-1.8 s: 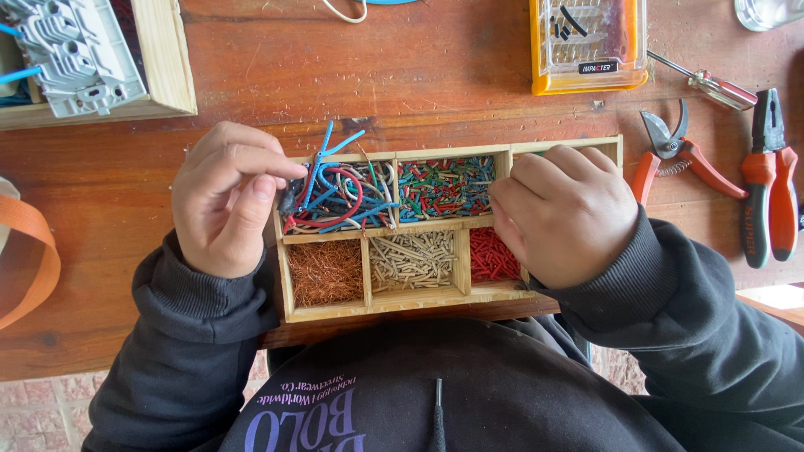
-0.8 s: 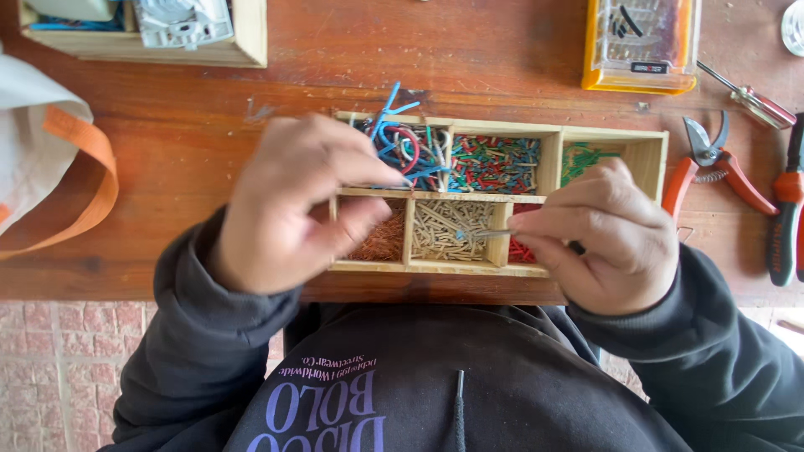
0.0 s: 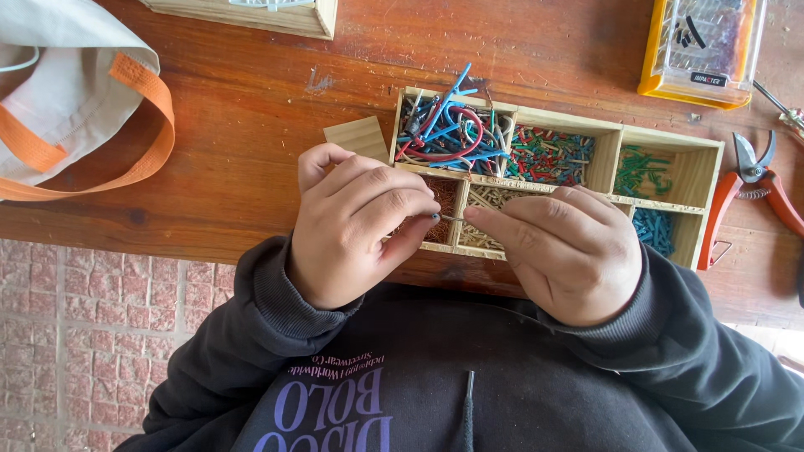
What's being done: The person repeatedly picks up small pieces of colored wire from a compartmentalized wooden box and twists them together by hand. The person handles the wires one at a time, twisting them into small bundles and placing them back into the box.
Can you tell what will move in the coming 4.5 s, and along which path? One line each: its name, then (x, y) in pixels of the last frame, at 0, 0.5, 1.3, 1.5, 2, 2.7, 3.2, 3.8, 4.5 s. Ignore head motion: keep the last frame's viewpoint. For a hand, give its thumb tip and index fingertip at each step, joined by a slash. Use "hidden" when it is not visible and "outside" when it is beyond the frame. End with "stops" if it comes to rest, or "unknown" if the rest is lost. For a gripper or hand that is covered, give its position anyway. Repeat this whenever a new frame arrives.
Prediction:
small metal tweezers: (457, 220) (458, 219) (450, 218) (449, 217) (448, 217) (446, 216) (444, 211) (447, 209) (647, 228)
short blue wire piece: (436, 217) (443, 215) hidden hidden hidden (418, 204) (427, 205) (421, 201) (620, 213)
left hand: (437, 202)/(433, 207) (438, 198)/(436, 211) (438, 197)/(433, 212) (440, 192)/(435, 214) (425, 196)/(433, 225) (411, 200)/(424, 193) (420, 200)/(428, 193) (416, 193)/(426, 189) (445, 205)/(448, 183)
right hand: (510, 223)/(474, 211) (516, 228)/(471, 215) (506, 237)/(459, 216) (483, 240)/(452, 209) (492, 239)/(457, 213) (463, 222)/(453, 209) (460, 215)/(448, 206) (459, 216)/(451, 203) (674, 233)/(663, 227)

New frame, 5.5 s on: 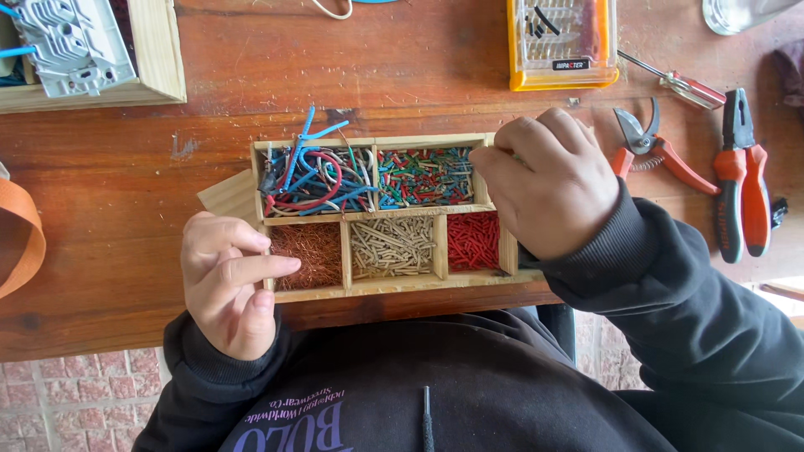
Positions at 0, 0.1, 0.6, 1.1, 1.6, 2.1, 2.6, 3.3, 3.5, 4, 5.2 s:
small metal tweezers: hidden hidden hidden (361, 271) (358, 284) (354, 299) (356, 291) (345, 292) (340, 290) hidden hidden
short green wire piece: hidden hidden hidden (327, 290) (330, 298) (334, 305) (333, 293) (328, 292) (326, 288) hidden hidden
left hand: (256, 290)/(293, 265) (251, 290)/(291, 264) (251, 266)/(283, 250) (322, 286)/(315, 289) (318, 279)/(323, 291) (324, 299)/(334, 300) (321, 290)/(329, 292) (319, 284)/(329, 289) (324, 273)/(323, 285) (330, 279)/(340, 282) (328, 271)/(337, 279)
right hand: (494, 151)/(482, 160) (485, 149)/(476, 161) (494, 154)/(479, 157) (385, 258)/(371, 254) (399, 275)/(372, 273) (382, 285)/(365, 281) (382, 281)/(364, 272) (381, 285)/(355, 280) (377, 289)/(350, 278) (390, 294)/(352, 281) (390, 279)/(356, 272)

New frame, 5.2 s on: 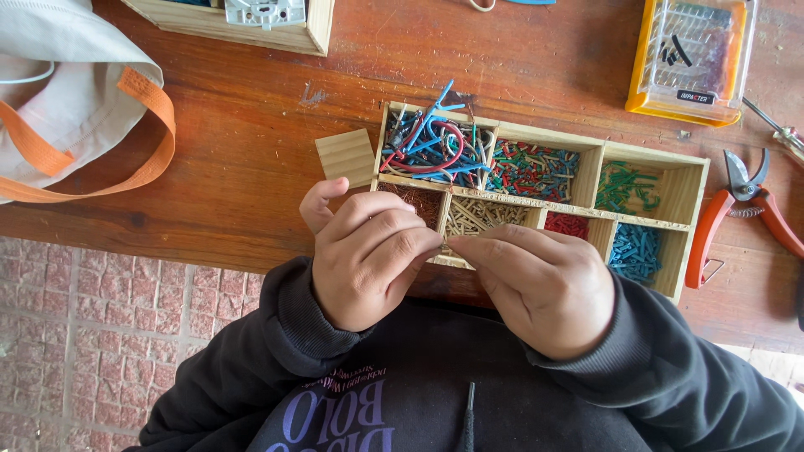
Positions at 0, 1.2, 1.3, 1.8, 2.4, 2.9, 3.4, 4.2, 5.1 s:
small metal tweezers: hidden (455, 229) (453, 224) (449, 227) (444, 230) (444, 231) (436, 230) (423, 229) hidden
short green wire piece: hidden (441, 225) (430, 219) (420, 216) (409, 213) (425, 226) (419, 221) (408, 212) (423, 235)
left hand: (435, 232)/(437, 243) (447, 218)/(440, 213) (443, 220)/(437, 203) (442, 209)/(437, 225) (408, 203)/(406, 198) (421, 209)/(417, 214) (425, 208)/(416, 210) (404, 208)/(400, 210) (432, 225)/(414, 229)
right hand: (483, 256)/(453, 242) (471, 233)/(463, 223) (470, 232)/(462, 220) (461, 240)/(453, 223) (462, 237)/(448, 220) (443, 238)/(433, 222) (446, 235)/(431, 229) (436, 235)/(424, 219) (465, 246)/(432, 230)

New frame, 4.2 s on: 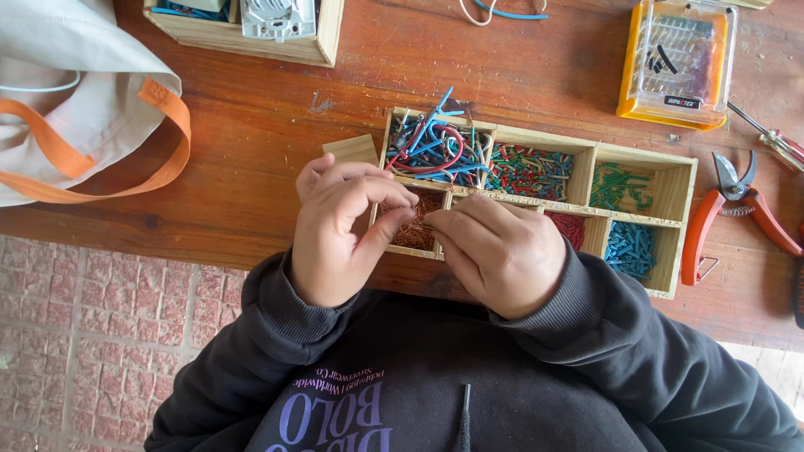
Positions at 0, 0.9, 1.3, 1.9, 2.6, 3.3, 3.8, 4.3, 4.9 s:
small metal tweezers: (427, 225) hidden hidden (439, 226) (440, 229) (437, 227) (447, 219) (458, 211) (468, 200)
short green wire piece: (413, 208) (428, 231) (429, 227) (430, 222) hidden hidden hidden hidden hidden
left hand: (410, 205)/(405, 207) (436, 222)/(419, 225) (435, 218)/(423, 228) (439, 219)/(429, 215) (437, 218)/(421, 222) (436, 215)/(417, 229) (415, 204)/(414, 240) (439, 216)/(411, 238) (450, 207)/(437, 211)
right hand: (440, 231)/(428, 215) (467, 241)/(436, 226) (462, 244)/(437, 229) (460, 231)/(444, 221) (466, 237)/(447, 223) (476, 242)/(444, 227) (465, 234)/(442, 228) (436, 237)/(457, 219) (459, 228)/(458, 220)

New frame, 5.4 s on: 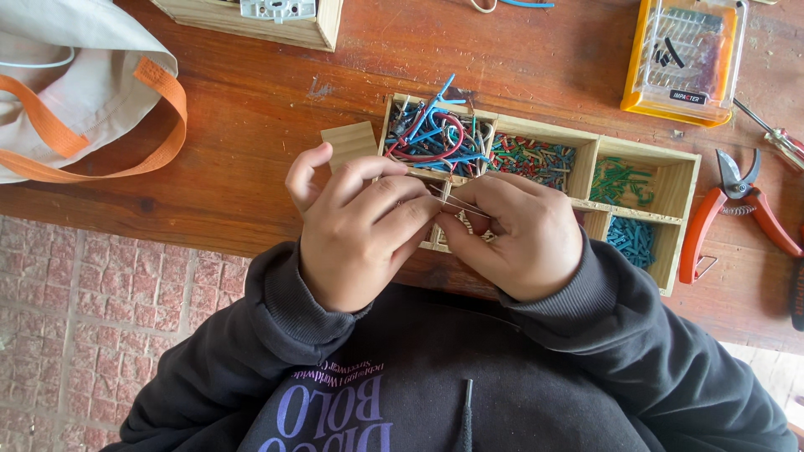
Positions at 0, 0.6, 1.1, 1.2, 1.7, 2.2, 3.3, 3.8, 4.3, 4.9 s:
small metal tweezers: (461, 205) hidden hidden hidden hidden hidden (449, 211) (443, 213) stops
left hand: (433, 202)/(433, 204) (417, 200)/(426, 213) (416, 204)/(423, 214) (417, 206)/(425, 214) (416, 202)/(424, 213) (421, 205)/(429, 213) (436, 202)/(435, 209) stops
right hand: (444, 213)/(454, 207) (484, 236)/(439, 217) (472, 232)/(439, 212) (471, 232)/(439, 212) (479, 234)/(442, 212) (482, 235)/(442, 218) (479, 220)/(460, 207) (496, 223)/(456, 208) (486, 224)/(450, 207) (483, 229)/(456, 217)

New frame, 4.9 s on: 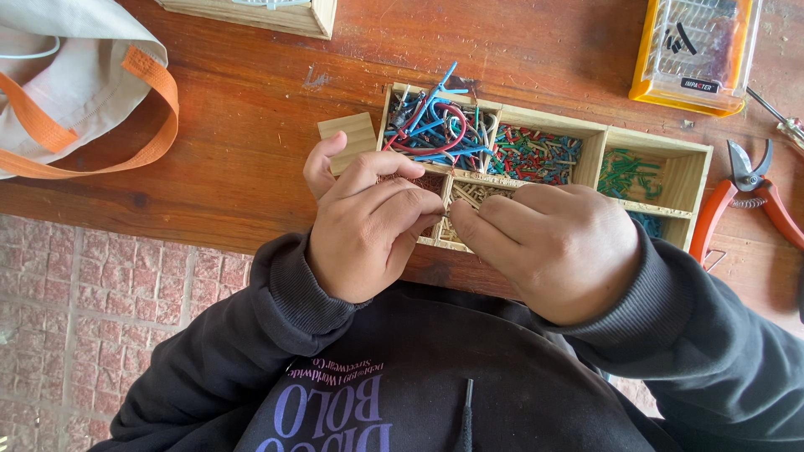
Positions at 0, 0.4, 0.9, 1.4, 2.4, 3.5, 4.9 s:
small metal tweezers: (444, 206) (443, 205) (443, 203) (447, 210) (457, 224) (440, 211) (438, 219)
short green wire piece: (436, 206) (436, 204) (435, 202) (431, 215) (442, 226) hidden (416, 202)
left hand: (436, 200)/(439, 210) (444, 200)/(441, 209) (434, 186)/(427, 196) (434, 207)/(424, 209) (443, 211)/(407, 239) (424, 205)/(422, 237) (408, 185)/(392, 155)
right hand: (487, 223)/(460, 211) (484, 220)/(472, 231) (461, 210)/(455, 200) (480, 222)/(446, 211) (474, 223)/(449, 215) (461, 216)/(448, 207) (435, 215)/(432, 210)

